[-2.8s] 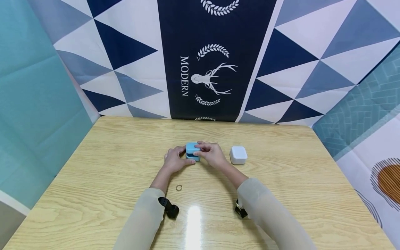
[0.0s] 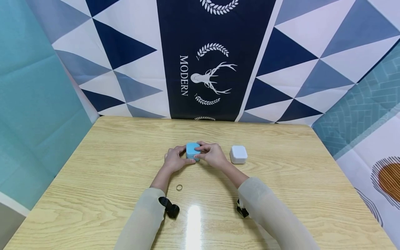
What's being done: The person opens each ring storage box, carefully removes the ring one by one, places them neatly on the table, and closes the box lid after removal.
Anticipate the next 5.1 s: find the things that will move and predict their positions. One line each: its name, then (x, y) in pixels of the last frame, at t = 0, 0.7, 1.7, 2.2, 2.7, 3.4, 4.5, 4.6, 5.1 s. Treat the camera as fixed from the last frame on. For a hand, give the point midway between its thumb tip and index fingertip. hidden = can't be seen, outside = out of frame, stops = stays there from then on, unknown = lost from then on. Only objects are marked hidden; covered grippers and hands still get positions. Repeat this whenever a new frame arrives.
left hand: (198, 152) (199, 152) (199, 153) (196, 151) (194, 148) (211, 146) (236, 154) (237, 154) (242, 155)
right hand: (200, 153) (201, 153) (205, 148) (209, 146) (215, 144) (228, 138) (249, 141) (250, 142) (252, 146)

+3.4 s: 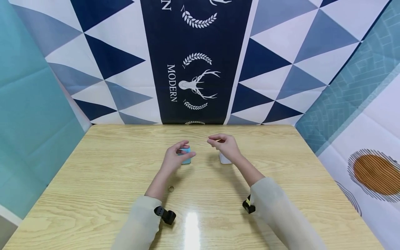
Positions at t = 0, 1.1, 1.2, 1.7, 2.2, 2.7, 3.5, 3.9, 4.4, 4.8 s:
left hand: (199, 147) (223, 153) (224, 154) (229, 154) stops
right hand: (215, 139) (234, 141) (235, 142) (238, 145) (239, 148) (237, 151) stops

